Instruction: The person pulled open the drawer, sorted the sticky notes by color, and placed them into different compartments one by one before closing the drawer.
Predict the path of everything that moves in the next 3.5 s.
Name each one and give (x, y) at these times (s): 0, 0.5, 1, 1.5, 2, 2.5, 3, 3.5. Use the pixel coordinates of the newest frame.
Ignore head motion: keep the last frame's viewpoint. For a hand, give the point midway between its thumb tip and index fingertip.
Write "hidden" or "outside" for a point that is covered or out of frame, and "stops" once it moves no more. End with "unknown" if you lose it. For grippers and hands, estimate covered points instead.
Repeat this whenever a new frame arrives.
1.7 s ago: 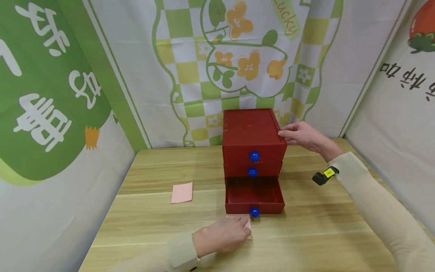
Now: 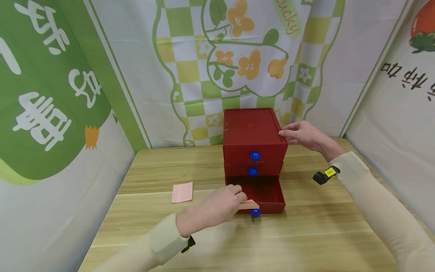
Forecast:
pink sticky note pad: (248, 205) (252, 191) (261, 188) (267, 188) (268, 196) stops
left hand: (236, 200) (241, 190) (250, 188) (257, 190) (261, 194) (246, 191) (223, 185) (197, 181)

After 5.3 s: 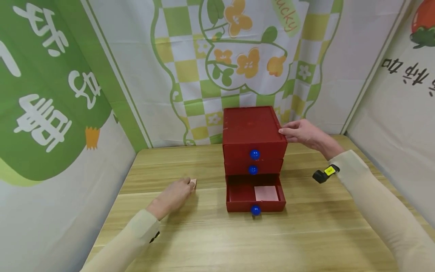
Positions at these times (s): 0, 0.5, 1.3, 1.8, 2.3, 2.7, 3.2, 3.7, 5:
pink sticky note pad: hidden (191, 182) (204, 178) (223, 176) (242, 186) (245, 191) (241, 192) (240, 189) (240, 189)

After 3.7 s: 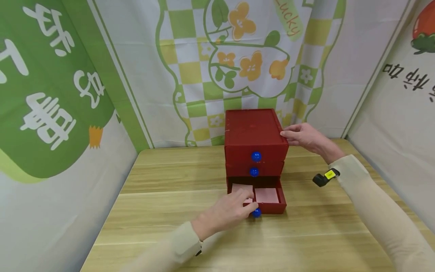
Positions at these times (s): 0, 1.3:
left hand: (246, 203) (252, 213)

